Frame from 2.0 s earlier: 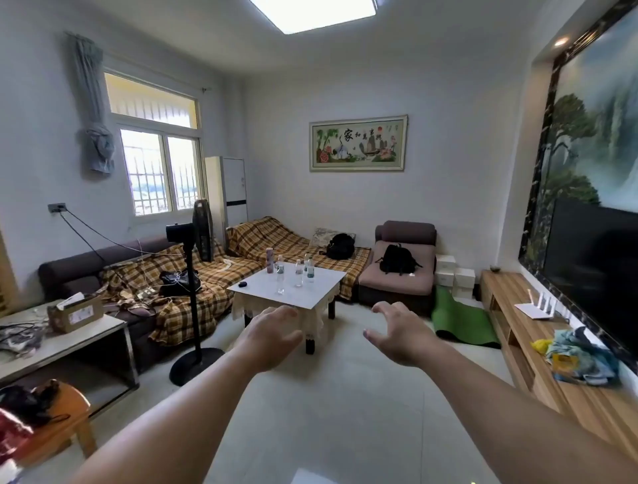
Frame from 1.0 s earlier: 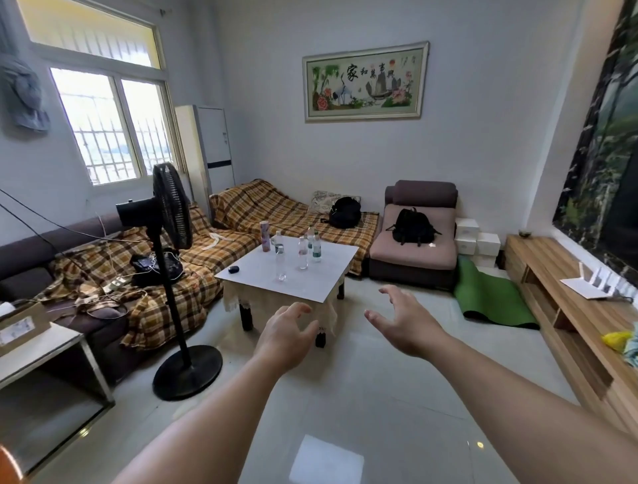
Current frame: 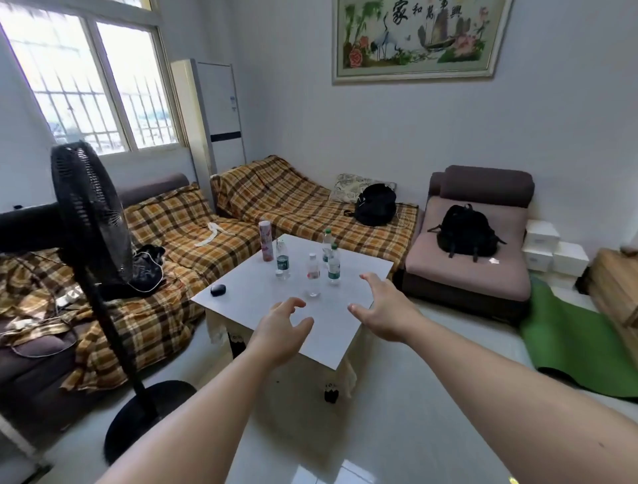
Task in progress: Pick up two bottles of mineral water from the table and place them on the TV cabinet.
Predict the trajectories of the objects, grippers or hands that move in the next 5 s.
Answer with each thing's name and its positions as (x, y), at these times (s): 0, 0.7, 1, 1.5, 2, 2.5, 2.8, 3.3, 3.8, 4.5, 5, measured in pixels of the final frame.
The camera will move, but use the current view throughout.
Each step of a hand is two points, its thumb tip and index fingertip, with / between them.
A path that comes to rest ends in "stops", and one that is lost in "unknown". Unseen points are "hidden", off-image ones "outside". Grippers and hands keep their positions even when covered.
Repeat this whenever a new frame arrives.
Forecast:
green-capped water bottle: (334, 265) (334, 265) (334, 265) (334, 265) (334, 265) (334, 265) (334, 265) (332, 265) (328, 245) (395, 228) (526, 262)
green-capped water bottle: (328, 247) (328, 247) (328, 247) (328, 247) (328, 247) (328, 247) (327, 250) (334, 252) (351, 231) (436, 231) (606, 288)
left hand: (312, 314)/(307, 302) (342, 246)/(336, 242) (346, 234)/(339, 232) (320, 239)/(315, 239) (313, 246)/(306, 246) (318, 239)/(313, 240) (337, 241)/(329, 244) (331, 248)/(328, 248) (333, 227)/(330, 227) (405, 212)/(404, 209) (541, 241)/(541, 239)
right hand: (347, 302)/(362, 272) (368, 239)/(372, 229) (376, 230)/(377, 222) (345, 225)/(342, 219) (328, 228)/(324, 225) (329, 228)/(324, 226) (330, 233)/(323, 232) (335, 234)/(335, 232) (352, 214)/(354, 212) (438, 209)/(443, 208) (611, 262)/(625, 261)

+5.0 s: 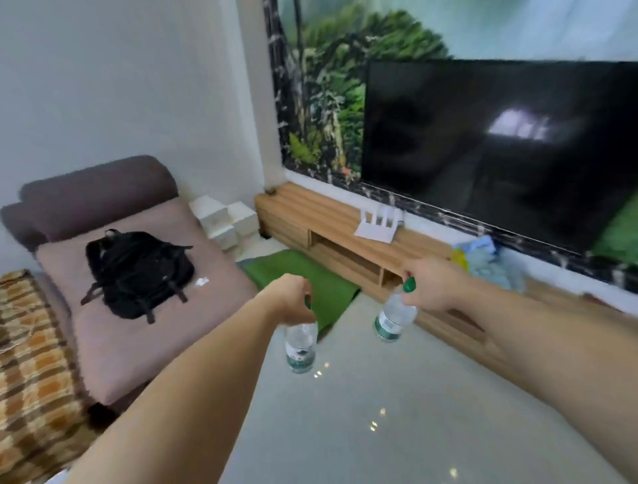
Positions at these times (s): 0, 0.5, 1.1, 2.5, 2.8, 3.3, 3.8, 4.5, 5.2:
green-capped water bottle: (301, 339) (593, 392) outside outside outside outside outside outside outside
green-capped water bottle: (396, 312) outside outside outside outside outside outside outside outside
left hand: (310, 315)/(304, 308) (626, 365)/(622, 354) outside outside outside outside outside outside outside
right hand: (404, 297)/(411, 285) outside outside outside outside outside outside outside outside

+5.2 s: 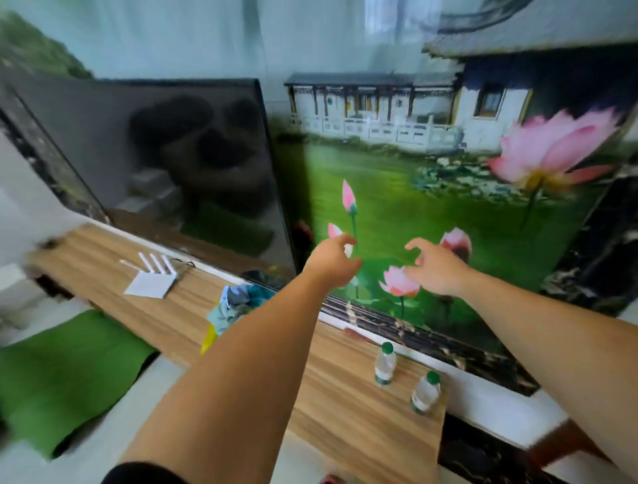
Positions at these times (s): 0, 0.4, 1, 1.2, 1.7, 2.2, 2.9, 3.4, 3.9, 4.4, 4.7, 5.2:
left hand: (357, 262)/(354, 244) (255, 373)/(248, 344) unknown
right hand: (402, 269)/(404, 248) (312, 336)/(313, 308) unknown

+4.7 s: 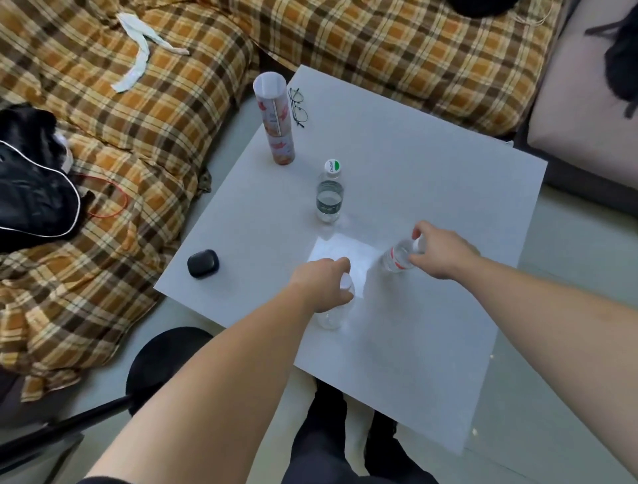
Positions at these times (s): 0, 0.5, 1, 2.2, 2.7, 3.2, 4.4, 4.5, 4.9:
clear unlabelled bottle with white cap: (334, 306) (343, 307) (435, 358) outside outside outside outside outside outside
red-labelled bottle with white cap: (401, 255) (414, 285) (508, 362) hidden hidden hidden hidden hidden outside
left hand: (349, 289)/(342, 272) (367, 295)/(356, 278) (503, 373)/(494, 341) unknown
right hand: (416, 253)/(417, 239) (435, 275)/(448, 273) (559, 371)/(587, 415) unknown

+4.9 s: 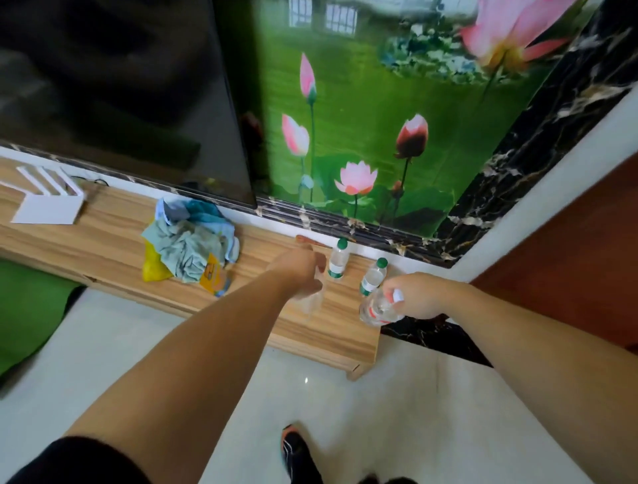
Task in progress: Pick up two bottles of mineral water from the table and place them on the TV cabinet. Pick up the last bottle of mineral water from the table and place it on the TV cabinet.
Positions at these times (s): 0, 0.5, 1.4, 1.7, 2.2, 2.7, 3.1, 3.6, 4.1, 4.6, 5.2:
clear unlabelled bottle with white cap: (310, 293) (305, 284) (308, 287) (306, 265) (312, 254) (311, 259) (311, 259) (311, 259) hidden hidden hidden
red-labelled bottle with white cap: (381, 308) (356, 295) (351, 278) (351, 278) (351, 278) (351, 278) (351, 278) (351, 278) hidden hidden hidden
left hand: (318, 280)/(321, 269) (311, 270)/(310, 261) (314, 269)/(312, 261) (310, 249)/(308, 241) (310, 235)/(311, 229) (300, 221)/(305, 220) (291, 205)/(290, 204) (291, 303)/(266, 291) unknown
right hand: (395, 306)/(391, 304) (360, 283)/(361, 281) (357, 267)/(345, 258) (356, 253)/(348, 245) (344, 239)/(338, 233) (331, 216)/(327, 207) (316, 197)/(311, 201) (295, 251)/(276, 248) outside unknown

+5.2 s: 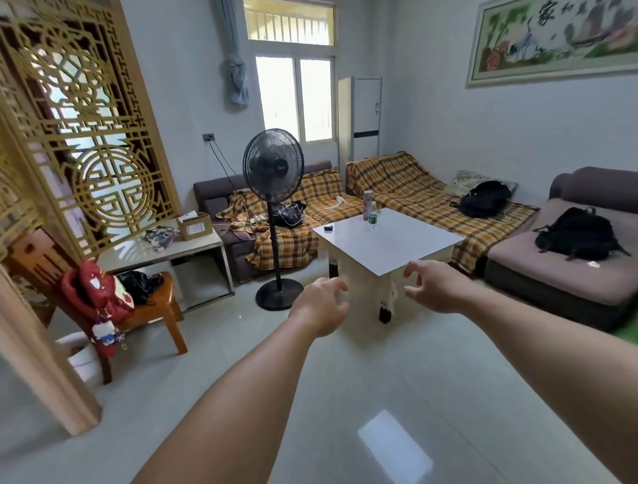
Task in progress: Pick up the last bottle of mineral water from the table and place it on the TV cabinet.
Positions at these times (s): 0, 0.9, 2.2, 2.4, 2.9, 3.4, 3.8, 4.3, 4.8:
green-labelled bottle with white cap: (373, 217) (373, 217) (373, 217) (373, 217) (373, 217) (373, 217) (373, 217) (368, 219) (389, 220)
left hand: (345, 299)/(347, 287) (331, 228)/(331, 223) (347, 192)/(346, 193) (343, 188)/(343, 191) (349, 188)/(348, 191) (358, 197)/(357, 200) (353, 200)/(352, 203) (352, 203)/(352, 206) (378, 200)/(378, 203)
right hand: (401, 285)/(403, 272) (373, 220)/(375, 215) (366, 194)/(368, 195) (363, 190)/(366, 192) (369, 193)/(371, 197) (373, 200)/(375, 203) (367, 203)/(372, 200) (370, 206)/(371, 207) (388, 207)/(389, 207)

